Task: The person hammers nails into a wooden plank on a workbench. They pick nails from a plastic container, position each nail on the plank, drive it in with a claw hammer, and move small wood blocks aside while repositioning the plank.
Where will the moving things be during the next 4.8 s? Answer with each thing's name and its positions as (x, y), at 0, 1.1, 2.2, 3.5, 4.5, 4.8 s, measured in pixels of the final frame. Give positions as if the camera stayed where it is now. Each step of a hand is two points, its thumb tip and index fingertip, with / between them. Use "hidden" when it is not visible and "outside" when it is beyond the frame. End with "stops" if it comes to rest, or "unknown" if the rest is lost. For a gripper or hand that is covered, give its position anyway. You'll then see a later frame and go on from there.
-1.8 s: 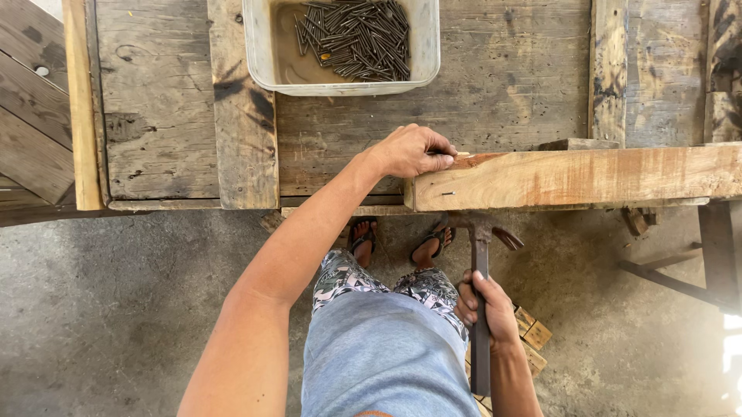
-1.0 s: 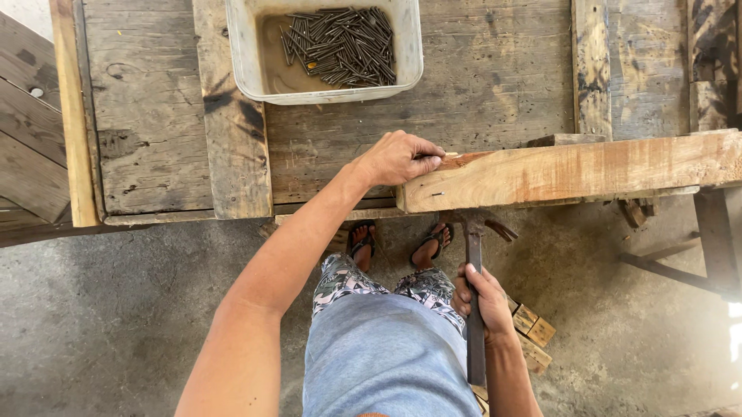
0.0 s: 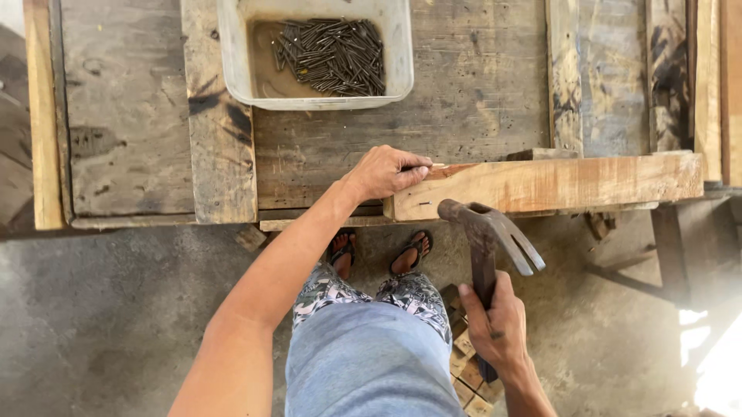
claw hammer: (483, 261) (565, 290) (517, 292) (595, 368) (462, 263) (691, 350)
left hand: (424, 173)/(428, 164) (426, 171)/(428, 162) (412, 227)/(400, 156) (424, 177)/(423, 164) stops
right hand: (466, 286)/(481, 288) (516, 312)/(524, 307) (493, 315)/(493, 315) (642, 373)/(657, 353) (457, 295)/(470, 294) (674, 360)/(675, 337)

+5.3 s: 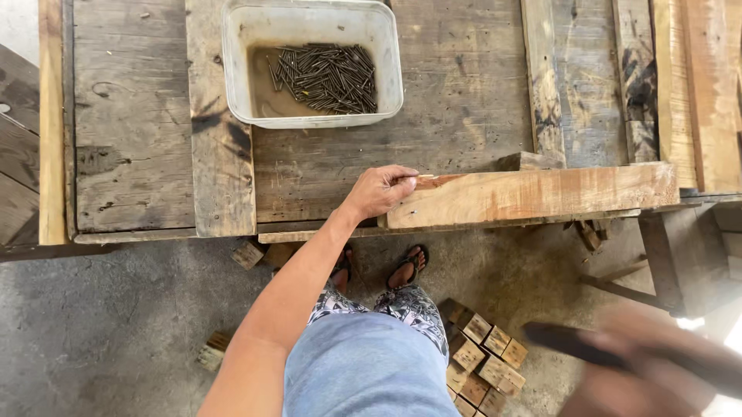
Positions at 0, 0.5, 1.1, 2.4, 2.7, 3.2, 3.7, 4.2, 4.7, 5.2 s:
claw hammer: (643, 357) (528, 276) (524, 260) (558, 268) (589, 345) (620, 357) (472, 271) (487, 318) (501, 329) (498, 324)
left hand: (413, 182)/(415, 175) (414, 181)/(416, 174) (414, 178)/(416, 172) (414, 173)/(420, 173) (414, 175)/(420, 174) (415, 173)/(420, 173) (416, 171)/(420, 172) (355, 85)/(354, 71) (308, 100)/(296, 86) (287, 87)/(287, 79)
right hand: (619, 331)/(616, 323) (507, 303)/(516, 306) (500, 290)/(509, 292) (516, 292)/(518, 288) (555, 306)/(565, 298) (594, 326)/(609, 324) (460, 290)/(471, 295) (503, 328)/(488, 342) (517, 343)/(503, 355) (510, 335)/(497, 346)

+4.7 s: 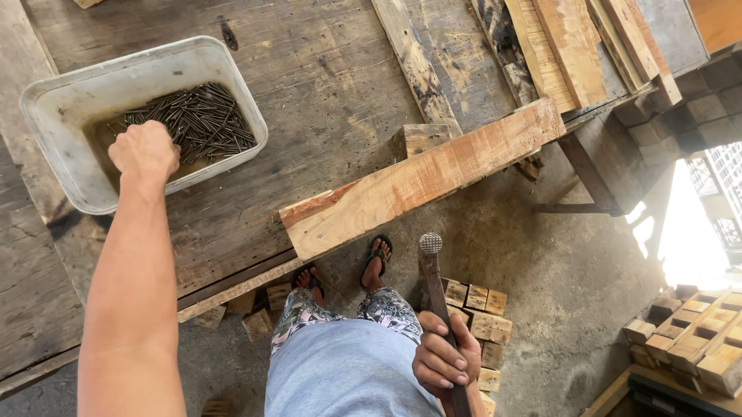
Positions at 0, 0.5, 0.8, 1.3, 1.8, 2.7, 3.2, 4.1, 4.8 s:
claw hammer: (439, 307) (439, 301) (456, 292) (486, 271) (505, 265) (502, 299) (493, 285) (493, 247) (506, 294)
small wood block: (424, 140) (424, 140) (424, 140) (424, 140) (424, 140) (407, 140) (406, 140) hidden hidden
steel nail: hidden hidden (220, 166) (385, 177) hidden hidden hidden hidden hidden
left hand: (181, 150)/(162, 140) (151, 145)/(149, 136) (229, 176)/(229, 161) (372, 168)/(384, 175) (368, 127)/(371, 138) (403, 118)/(376, 139) (401, 126)/(379, 143) (404, 137)/(382, 145) (368, 225)/(338, 161)
right hand: (457, 314)/(446, 331) (453, 307)/(443, 323) (462, 292)/(454, 303) (485, 273)/(481, 282) (500, 263)/(499, 272) (497, 285)/(495, 295) (489, 275)/(487, 285) (488, 232)/(483, 242) (502, 278)/(500, 287)

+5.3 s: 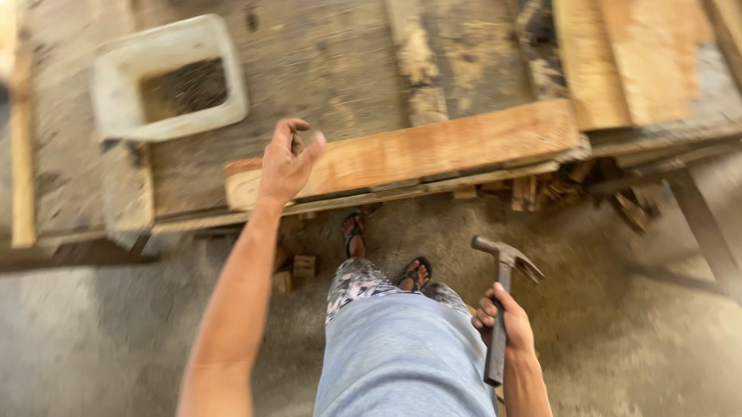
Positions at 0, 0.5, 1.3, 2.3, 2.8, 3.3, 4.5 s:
claw hammer: (501, 299) (505, 308) (509, 309) (511, 318) (505, 313) (521, 302) (500, 207)
steel nail: hidden hidden hidden hidden (383, 279) (397, 153) (402, 157)
left hand: (319, 148)/(304, 129) (321, 246)/(327, 249) (378, 197)/(373, 175) (381, 264)/(385, 251) (382, 268)/(389, 259) (402, 157)/(401, 151) (404, 161)/(404, 155)
right hand: (498, 286)/(492, 296) (505, 295)/(501, 306) (509, 296)/(503, 306) (512, 303)/(506, 313) (503, 300)/(498, 310) (515, 298)/(509, 307) (468, 245)/(483, 241)

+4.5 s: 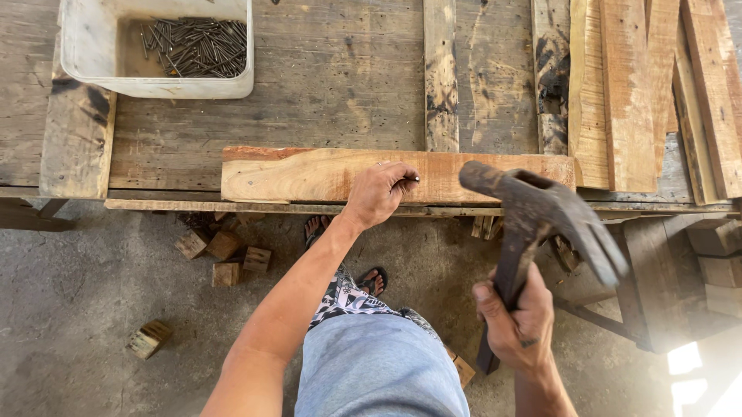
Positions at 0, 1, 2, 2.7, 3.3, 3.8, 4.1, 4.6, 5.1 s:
claw hammer: (516, 255) (467, 239) (494, 248) (440, 269) (455, 266) (494, 258) (479, 221) (667, 302) (565, 226)
left hand: (413, 184)/(414, 178) (414, 190)/(418, 176) (407, 161)/(395, 153) (409, 162)/(401, 150) stops
right hand: (480, 285)/(492, 283) (451, 262)/(472, 268) (469, 275)/(479, 277) (425, 281)/(435, 286) (438, 278)/(447, 285) (468, 286)/(481, 293) (475, 252)/(497, 251) (596, 284)/(605, 268) (534, 275)/(542, 275)

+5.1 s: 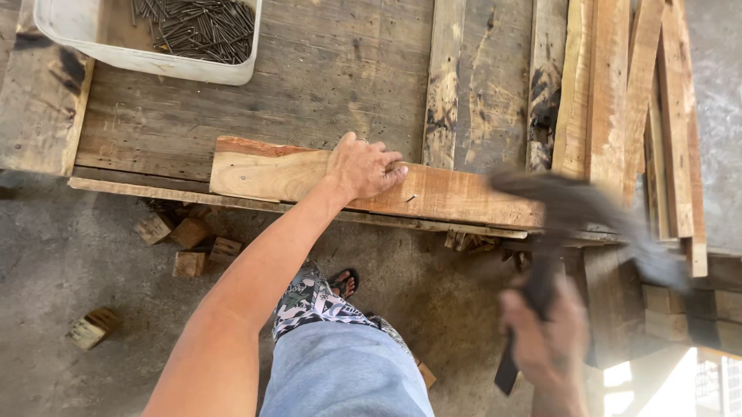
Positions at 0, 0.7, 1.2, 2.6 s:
claw hammer: (547, 257) (575, 276) (457, 270) (624, 281)
right hand: (515, 301)/(521, 301) (526, 316)/(535, 311) (450, 293)/(463, 296) (525, 307)/(536, 305)

